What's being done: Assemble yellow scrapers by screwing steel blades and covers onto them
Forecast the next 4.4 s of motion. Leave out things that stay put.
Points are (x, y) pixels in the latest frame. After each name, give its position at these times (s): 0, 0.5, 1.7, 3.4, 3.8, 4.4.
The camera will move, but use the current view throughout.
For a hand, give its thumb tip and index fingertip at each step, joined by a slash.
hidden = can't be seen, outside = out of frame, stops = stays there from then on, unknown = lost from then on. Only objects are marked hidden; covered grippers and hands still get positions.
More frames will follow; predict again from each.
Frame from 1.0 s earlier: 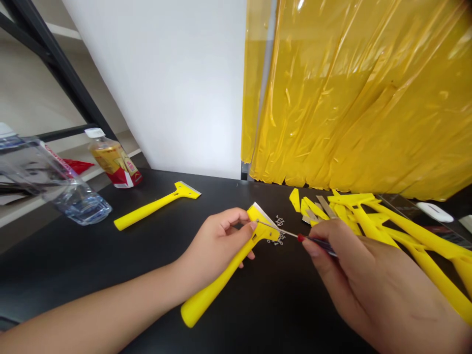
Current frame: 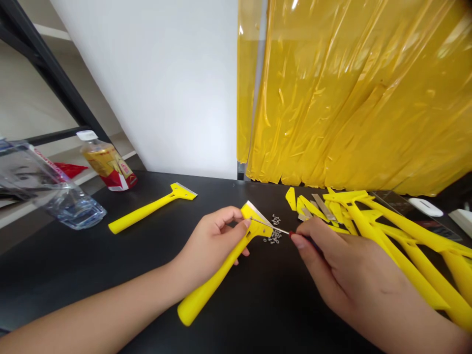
red-handled screwdriver: (292, 234) (291, 233) (291, 234) (365, 193) (355, 207) (321, 254)
yellow plastic scraper: (225, 265) (225, 264) (226, 262) (176, 208) (172, 211) (170, 212)
yellow plastic scraper: (372, 234) (372, 234) (372, 234) (370, 231) (356, 243) (302, 287)
left hand: (255, 221)/(250, 229) (254, 221)/(249, 229) (252, 220)/(247, 226) (201, 198)/(205, 190) (209, 195)/(209, 187) (266, 232)/(280, 234)
right hand: (298, 241)/(299, 243) (294, 242)/(297, 240) (294, 242)/(296, 247) (355, 188)/(368, 194) unknown

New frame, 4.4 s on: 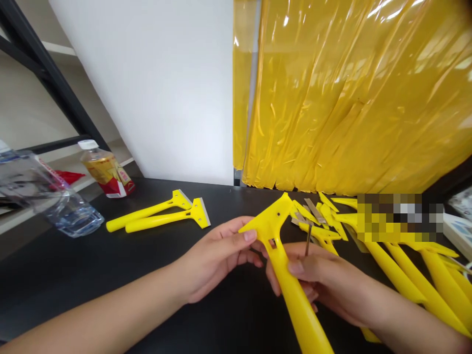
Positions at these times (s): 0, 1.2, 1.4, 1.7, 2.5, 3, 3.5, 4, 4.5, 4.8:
red-handled screwdriver: (307, 252) (315, 224) (311, 225) (307, 219) (302, 221) (290, 241) (296, 224) (299, 212) (294, 219) (290, 224)
yellow plastic scraper: (288, 280) (223, 264) (227, 259) (229, 261) (231, 274) (235, 298) (234, 305) (224, 304) (218, 301) (217, 296)
steel scraper blade: hidden hidden hidden hidden (296, 242) (289, 262) (283, 269) (273, 267) (267, 262) (265, 258)
yellow blade cover: (284, 203) (284, 203) (284, 203) (284, 203) (284, 203) (284, 203) (284, 203) (284, 203) (279, 199) (270, 197)
left hand: (259, 233)/(272, 236) (245, 214)/(239, 225) (251, 226)/(247, 232) (252, 223)/(251, 232) (266, 246)/(261, 259) (281, 274)/(270, 292) (284, 275)/(274, 295) (279, 269)/(271, 286) (273, 262)/(264, 281) (271, 257)/(262, 275)
right hand: (280, 269)/(276, 298) (313, 230)/(315, 225) (309, 228)/(312, 225) (305, 222)/(309, 224) (290, 229)/(302, 242) (278, 245)/(294, 259) (274, 256)/(289, 271) (294, 213)/(287, 211) (275, 197)/(277, 194) (266, 198)/(268, 195)

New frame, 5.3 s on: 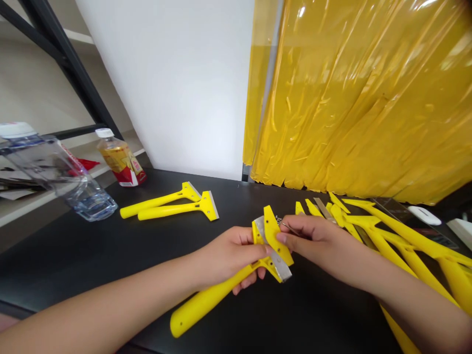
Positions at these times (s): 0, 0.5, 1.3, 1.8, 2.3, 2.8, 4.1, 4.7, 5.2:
red-handled screwdriver: (294, 231) (293, 245) (306, 231) (315, 221) (310, 231) hidden hidden (319, 231) (317, 229)
yellow plastic scraper: (230, 283) (232, 285) (259, 247) (249, 242) (242, 268) (235, 263) stops
steel scraper blade: (275, 256) (279, 245) (283, 222) (285, 208) (273, 221) (263, 211) stops
yellow blade cover: (276, 235) (273, 250) (282, 230) (289, 216) (281, 230) (268, 220) (267, 223) (268, 223) (263, 220)
left hand: (277, 249)/(275, 264) (276, 247)/(273, 260) (271, 252)/(270, 261) (269, 226)/(253, 190) (275, 236)/(279, 263) (267, 223)/(270, 249) (264, 224)/(265, 251) (266, 225)/(265, 250) (265, 224)/(265, 243)
right hand: (277, 236)/(290, 252) (273, 251)/(289, 263) (279, 241)/(300, 271) (295, 229)/(302, 243) (294, 241)/(309, 258) unknown

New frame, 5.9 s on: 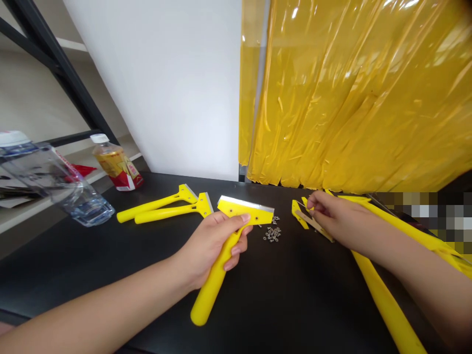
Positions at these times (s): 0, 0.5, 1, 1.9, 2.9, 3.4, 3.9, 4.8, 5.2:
red-handled screwdriver: (310, 209) (304, 209) (310, 200) (303, 202) (304, 203) (307, 203) (304, 205) (309, 226) (300, 234)
yellow plastic scraper: (224, 256) (224, 254) (224, 253) (223, 252) (222, 253) (223, 253) (222, 253) (225, 268) (225, 269)
steel scraper blade: (247, 204) (246, 202) (247, 203) (246, 202) (245, 203) (245, 202) (246, 203) (256, 219) (258, 221)
yellow blade cover: (246, 211) (244, 210) (245, 211) (244, 210) (243, 209) (244, 210) (244, 211) (253, 225) (254, 228)
small silver screw: hidden hidden hidden hidden hidden hidden hidden (272, 229) (264, 235)
left hand: (253, 214)/(245, 235) (250, 212)/(244, 233) (251, 212)/(245, 233) (250, 210)/(244, 232) (250, 211)/(243, 232) (251, 212)/(243, 231) (252, 213)/(243, 231) (259, 228)/(252, 245) (262, 232)/(253, 248)
right hand: (309, 213)/(309, 212) (303, 213)/(291, 209) (308, 206)/(310, 208) (298, 194)/(304, 199) (300, 197)/(304, 201) (305, 196)/(308, 199) (302, 198)/(306, 203) (315, 221)/(318, 217) (302, 239)/(301, 236)

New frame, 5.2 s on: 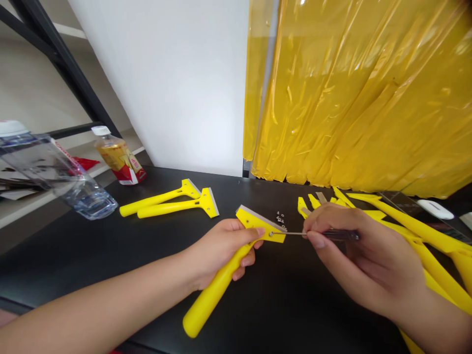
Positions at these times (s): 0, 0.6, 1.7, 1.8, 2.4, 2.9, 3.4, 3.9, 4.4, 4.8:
red-handled screwdriver: (311, 234) (304, 237) (294, 237) (293, 237) (303, 237) (301, 238) (296, 233) (293, 228) (308, 214) (312, 208)
yellow plastic scraper: (229, 267) (228, 268) (228, 267) (228, 269) (228, 269) (230, 270) (230, 268) (227, 260) (227, 251) (230, 250)
steel scraper blade: (263, 218) (263, 219) (263, 219) (264, 220) (265, 222) (265, 223) (265, 221) (256, 210) (250, 200) (259, 204)
yellow blade cover: (260, 225) (259, 225) (260, 226) (260, 227) (261, 229) (262, 230) (262, 228) (253, 216) (249, 207) (257, 211)
small silver screw: (271, 234) (270, 235) (270, 236) (271, 236) (272, 239) (273, 241) (272, 239) (263, 225) (258, 212) (266, 217)
left hand: (268, 230)/(259, 247) (268, 229)/(257, 247) (269, 231)/(257, 247) (269, 231)/(257, 246) (271, 235)/(258, 249) (272, 234)/(261, 251) (272, 232)/(260, 250) (261, 224)/(250, 236) (249, 207)/(249, 226) (253, 210)/(255, 219)
right hand: (313, 239)/(313, 236) (309, 248)/(301, 243) (306, 254)/(292, 234) (307, 253)/(293, 234) (313, 235)/(316, 237) (314, 238)/(306, 233) (310, 242)/(301, 236) (308, 235)/(303, 237) (308, 221)/(310, 218) (306, 210)/(296, 207)

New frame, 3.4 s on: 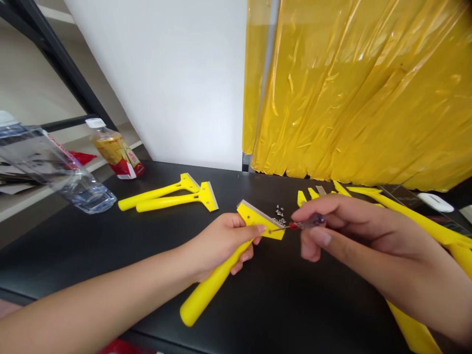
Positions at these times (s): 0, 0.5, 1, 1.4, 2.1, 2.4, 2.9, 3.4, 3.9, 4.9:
red-handled screwdriver: (295, 225) (291, 221) (307, 207) (311, 201) (312, 214) (313, 223) (314, 217) hidden hidden (307, 204)
yellow plastic scraper: (229, 261) (226, 253) (225, 244) (229, 243) (237, 256) (248, 275) (245, 261) (245, 263) (244, 256) (232, 237)
steel scraper blade: (263, 214) (254, 204) (249, 193) (258, 197) (282, 220) (302, 245) (294, 230) (295, 234) (289, 221) (267, 196)
yellow blade cover: (260, 221) (252, 210) (247, 200) (255, 204) (278, 227) (295, 253) (287, 238) (289, 241) (283, 229) (263, 203)
small silver screw: (270, 231) (261, 218) (257, 205) (264, 210) (285, 238) (303, 271) (296, 253) (296, 257) (293, 241) (273, 211)
left hand: (271, 225)/(258, 243) (260, 217)/(249, 229) (248, 200)/(247, 219) (252, 203)/(253, 212) (269, 226)/(272, 238) (284, 251)/(288, 263) (279, 238)/(280, 249) (280, 240)/(280, 253) (275, 223)/(270, 222) (255, 199)/(251, 208)
right hand: (309, 234)/(300, 228) (307, 227)/(301, 229) (307, 213)/(309, 210) (305, 203)/(296, 200) (292, 216)/(289, 222) (286, 231)/(288, 237) (295, 219)/(276, 223) (290, 220)/(278, 232) (291, 221)/(277, 222) (297, 206)/(297, 210)

